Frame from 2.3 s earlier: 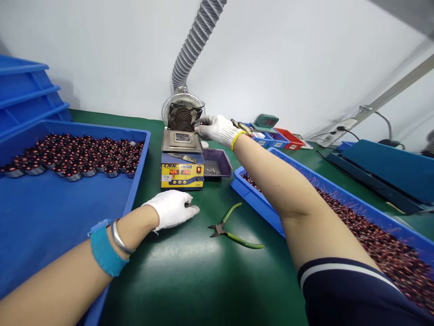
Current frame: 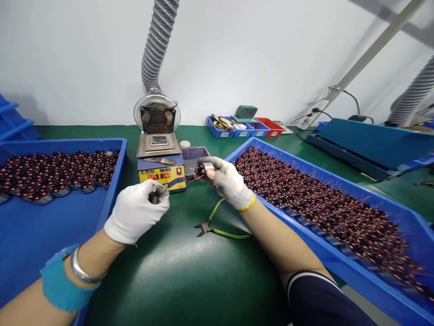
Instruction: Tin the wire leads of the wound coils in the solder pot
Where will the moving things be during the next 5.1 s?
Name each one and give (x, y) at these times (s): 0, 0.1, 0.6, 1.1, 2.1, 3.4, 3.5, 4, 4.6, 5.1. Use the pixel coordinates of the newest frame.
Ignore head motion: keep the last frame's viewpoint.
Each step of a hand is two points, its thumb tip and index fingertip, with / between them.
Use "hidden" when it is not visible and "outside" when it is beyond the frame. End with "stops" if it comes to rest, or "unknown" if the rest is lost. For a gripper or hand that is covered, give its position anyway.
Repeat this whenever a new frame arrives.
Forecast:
wound coil with wire leads: (205, 169) (209, 169) (200, 180) (202, 178) (189, 135) (188, 133) (190, 134) (218, 151) (235, 165) (189, 141)
wound coil with wire leads: (155, 197) (156, 199) (159, 205) (156, 209) (163, 198) stops
left hand: (158, 191)/(160, 194) (160, 191)/(163, 193) (175, 198)/(175, 192) (168, 198)/(169, 200) (167, 198)/(170, 194) (169, 200)/(173, 194) (169, 199)/(173, 194) (170, 198)/(170, 195) (170, 201)/(169, 196) (169, 202)/(170, 197)
right hand: (205, 173)/(200, 161) (210, 174)/(204, 159) (199, 187)/(192, 169) (203, 186)/(194, 168) (186, 138)/(183, 127) (186, 135)/(183, 124) (189, 135)/(185, 125) (219, 157)/(212, 139) (235, 176)/(226, 153) (191, 148)/(183, 131)

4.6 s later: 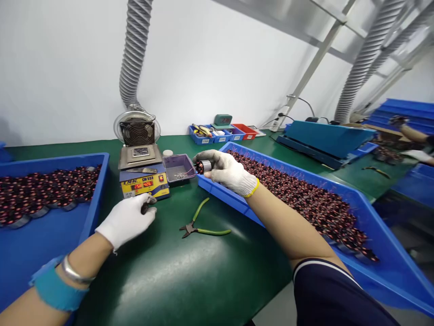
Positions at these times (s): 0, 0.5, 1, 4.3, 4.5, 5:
wound coil with wire leads: (203, 167) (167, 150) (156, 146) hidden hidden hidden
left hand: (152, 207)/(152, 204) (152, 208)/(154, 204) (153, 209)/(155, 205) (56, 216)/(28, 225) (44, 206)/(24, 214) (154, 202)/(136, 193)
right hand: (204, 176)/(196, 158) (169, 157)/(161, 142) (159, 150)/(152, 138) (132, 320)/(135, 295) (132, 315)/(126, 294) (144, 227)/(145, 199)

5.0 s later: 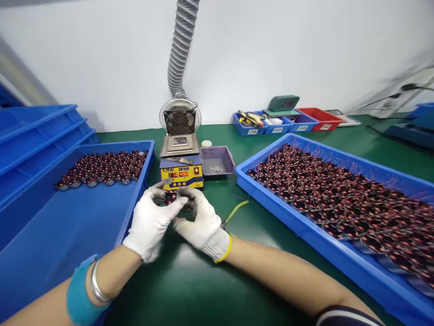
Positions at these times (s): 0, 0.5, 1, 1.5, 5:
wound coil with wire leads: (171, 198) (177, 208) (196, 142) (184, 118) (345, 212)
left hand: (186, 195)/(171, 182) (174, 199)/(179, 184) (186, 217)/(186, 193) (190, 229)/(191, 211) unknown
right hand: (174, 218)/(178, 190) (172, 221)/(178, 200) (192, 139)/(193, 138) (174, 116)/(182, 119) (339, 221)/(335, 194)

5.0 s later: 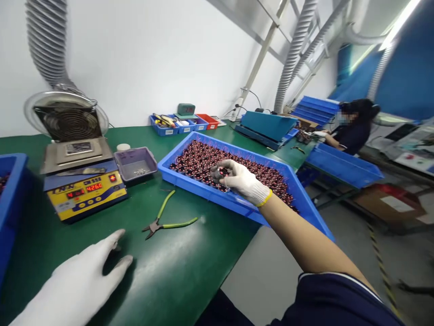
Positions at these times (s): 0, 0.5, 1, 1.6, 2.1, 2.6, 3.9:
wound coil with wire leads: (221, 174) (238, 190) hidden hidden hidden hidden hidden
wound coil with wire leads: hidden hidden hidden outside (76, 229) (86, 232) (90, 243)
right hand: (219, 180)/(216, 165) (236, 195)/(235, 189) (167, 264)/(150, 264) (101, 312)/(77, 304) (80, 258)/(92, 218) (77, 259)/(77, 220) (95, 262)/(81, 235)

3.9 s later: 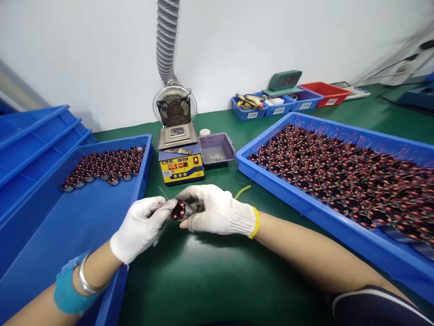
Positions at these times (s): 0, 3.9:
wound coil with wire leads: (179, 210) (173, 107)
left hand: (169, 202)/(164, 212) (184, 199)/(175, 212)
right hand: (181, 226)/(174, 201) (165, 106)/(172, 109)

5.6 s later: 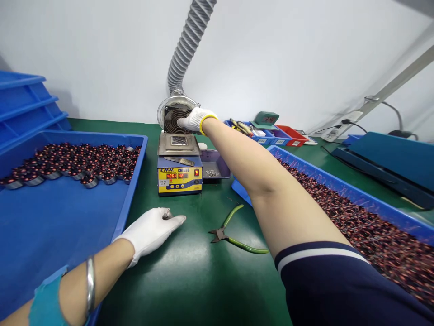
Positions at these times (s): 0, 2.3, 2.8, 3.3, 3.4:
wound coil with wire leads: (186, 120) (381, 267) hidden hidden hidden
wound coil with wire leads: (166, 216) hidden hidden hidden (186, 202)
right hand: (179, 119)/(190, 119) (373, 269)/(369, 253) (347, 259)/(344, 239) (190, 238)/(196, 197) (190, 224)/(195, 195)

